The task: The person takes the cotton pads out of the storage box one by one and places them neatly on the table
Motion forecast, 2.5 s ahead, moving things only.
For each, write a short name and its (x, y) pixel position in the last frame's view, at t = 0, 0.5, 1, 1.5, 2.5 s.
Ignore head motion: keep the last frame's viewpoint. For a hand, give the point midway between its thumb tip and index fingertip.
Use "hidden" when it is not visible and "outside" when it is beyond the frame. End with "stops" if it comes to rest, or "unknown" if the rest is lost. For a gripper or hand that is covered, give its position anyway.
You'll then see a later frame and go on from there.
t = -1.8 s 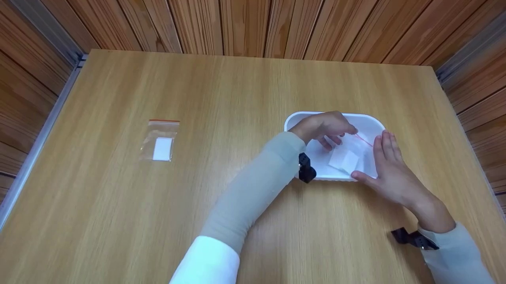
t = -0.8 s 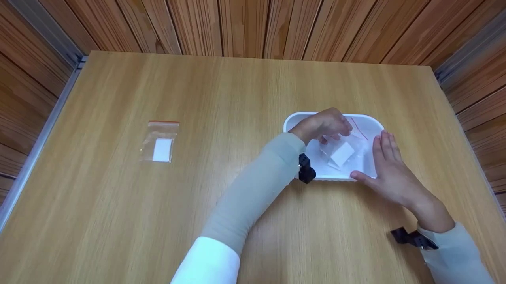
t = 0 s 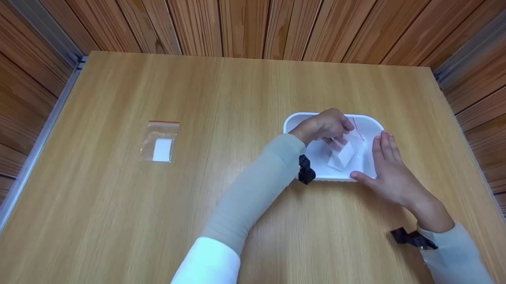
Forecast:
clear zip bag with white cotton pad: (345, 145) (350, 145) (352, 143) (353, 137) (338, 126)
left hand: (353, 136) (355, 137) (355, 134) (353, 128) (336, 118)

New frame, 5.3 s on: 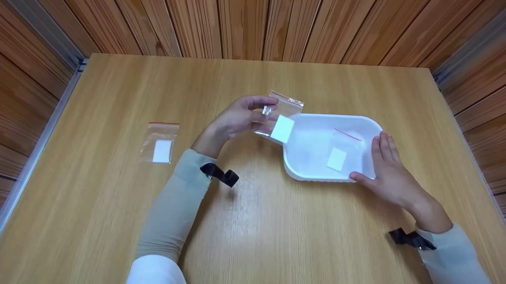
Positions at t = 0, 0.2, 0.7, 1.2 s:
clear zip bag with white cotton pad: (279, 117) (276, 118) (266, 121) (256, 122)
left hand: (277, 110) (274, 111) (264, 114) (254, 117)

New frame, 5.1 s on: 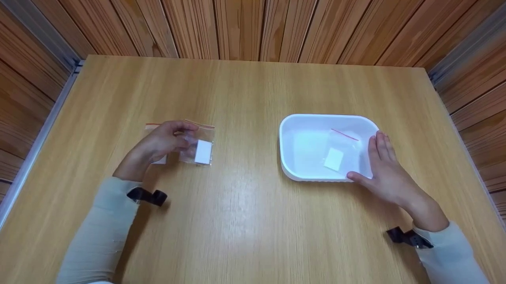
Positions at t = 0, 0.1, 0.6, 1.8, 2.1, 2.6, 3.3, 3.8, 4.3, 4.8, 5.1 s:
left hand: (198, 138) (198, 139) (199, 140) (197, 131) (196, 126) (198, 121) (202, 115) (211, 113) (217, 115) (223, 113) (232, 111)

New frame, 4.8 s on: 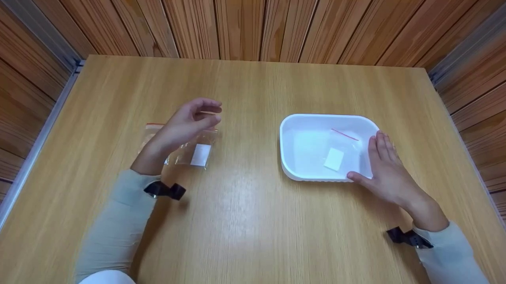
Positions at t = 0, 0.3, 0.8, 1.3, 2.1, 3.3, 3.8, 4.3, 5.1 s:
left hand: (224, 113) (232, 111) (251, 110) (270, 110) (297, 109) (323, 109) (334, 110) (346, 118) (347, 132)

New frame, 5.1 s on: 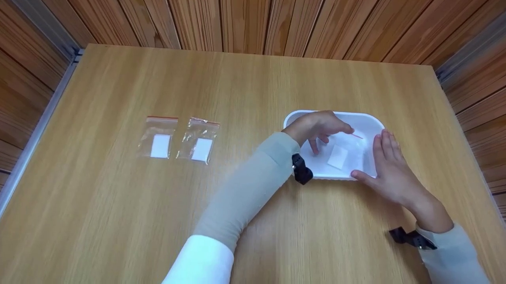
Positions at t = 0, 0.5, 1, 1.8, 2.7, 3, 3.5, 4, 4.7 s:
clear zip bag with white cotton pad: (342, 149) (346, 151) (352, 154) (348, 156) (350, 155) (350, 153) (351, 151) (349, 149) (348, 147)
left hand: (352, 130) (352, 127) (356, 130) (347, 134) (353, 138) (355, 136) (358, 139) (358, 138) (355, 134)

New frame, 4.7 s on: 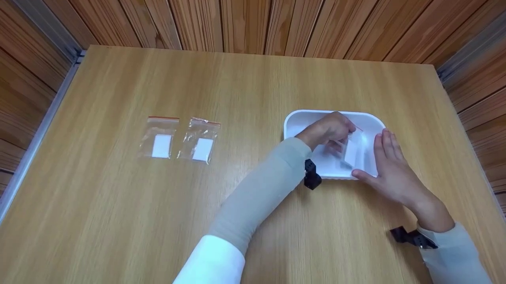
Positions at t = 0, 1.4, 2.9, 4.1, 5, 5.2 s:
clear zip bag with white cotton pad: (349, 147) (347, 140) (345, 131) (335, 127) (325, 126) (323, 127)
left hand: (356, 133) (353, 133) (350, 124) (339, 120) (328, 119) (326, 119)

